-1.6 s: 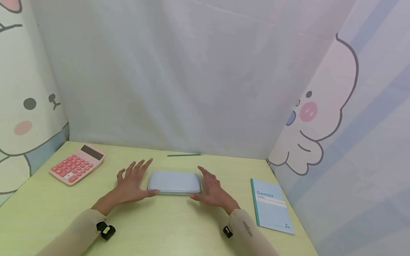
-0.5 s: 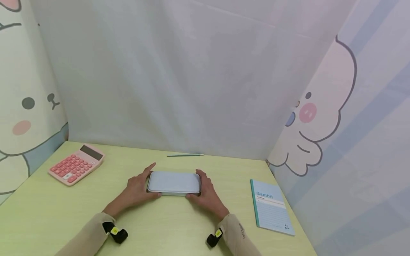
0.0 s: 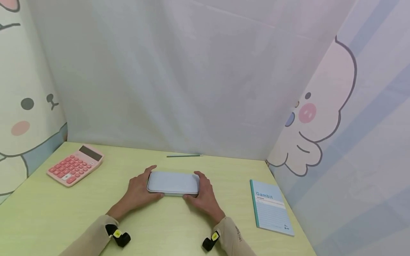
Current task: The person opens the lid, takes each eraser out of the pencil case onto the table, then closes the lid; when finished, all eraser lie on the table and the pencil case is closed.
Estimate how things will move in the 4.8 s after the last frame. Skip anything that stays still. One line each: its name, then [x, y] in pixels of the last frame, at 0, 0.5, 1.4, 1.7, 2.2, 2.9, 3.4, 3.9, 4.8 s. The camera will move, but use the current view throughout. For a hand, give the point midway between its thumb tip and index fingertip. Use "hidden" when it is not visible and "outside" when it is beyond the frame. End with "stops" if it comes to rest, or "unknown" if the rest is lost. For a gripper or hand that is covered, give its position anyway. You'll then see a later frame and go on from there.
right hand: [188, 186] [184, 187] [187, 184] [190, 178] [194, 164] [196, 168] [196, 170] [194, 169] [180, 182]

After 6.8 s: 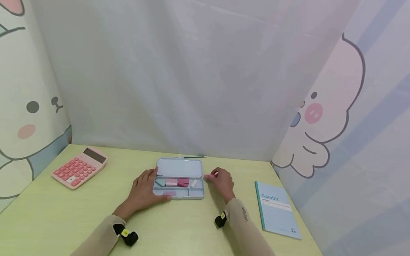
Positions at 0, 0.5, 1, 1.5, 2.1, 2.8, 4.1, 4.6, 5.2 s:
dark pink eraser: [183, 182] [183, 182] [183, 182] [183, 182] [183, 182] [182, 182] [189, 177] [216, 170] [223, 177]
right hand: [209, 178] [211, 177] [211, 177] [202, 175] [183, 183] [179, 187] [192, 177] [220, 170] [226, 177]

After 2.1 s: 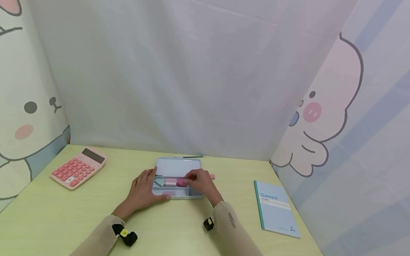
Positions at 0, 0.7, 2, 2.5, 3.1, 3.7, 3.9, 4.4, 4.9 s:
dark pink eraser: [182, 182] [181, 182] [188, 177] [215, 169] [222, 177] stops
right hand: [182, 183] [178, 187] [192, 177] [219, 169] [225, 176] [225, 177] [226, 177] [225, 176] [228, 173]

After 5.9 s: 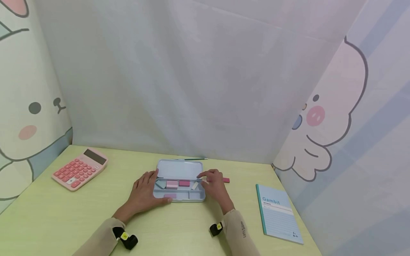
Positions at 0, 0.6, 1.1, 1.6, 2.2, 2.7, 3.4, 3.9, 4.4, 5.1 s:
white eraser: [195, 186] [194, 186] [195, 184] [202, 178] [211, 185] stops
right hand: [199, 183] [197, 187] [196, 186] [204, 181] [214, 187] [215, 189] [214, 186] [198, 183] [177, 186] [174, 188]

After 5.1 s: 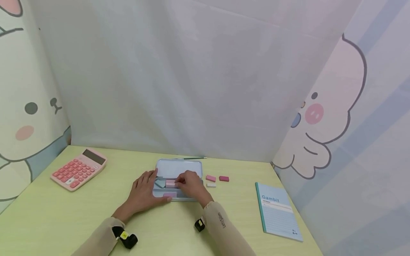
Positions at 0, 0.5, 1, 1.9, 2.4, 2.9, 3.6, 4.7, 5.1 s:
pale pink eraser: [171, 183] [180, 181] [196, 182] [222, 187] [225, 186] stops
right hand: [174, 187] [182, 182] [202, 183] [229, 187] [230, 184] [228, 179] [196, 181] [171, 195] [171, 196]

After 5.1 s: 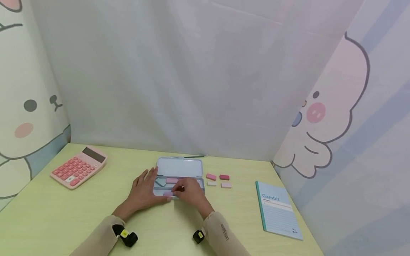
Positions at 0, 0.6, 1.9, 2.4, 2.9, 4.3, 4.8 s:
lavender eraser: [169, 193] [172, 192] [211, 193] [211, 191] hidden [212, 191] [212, 191]
right hand: [171, 195] [176, 192] [216, 193] [213, 190] [204, 185] [158, 184] [158, 183]

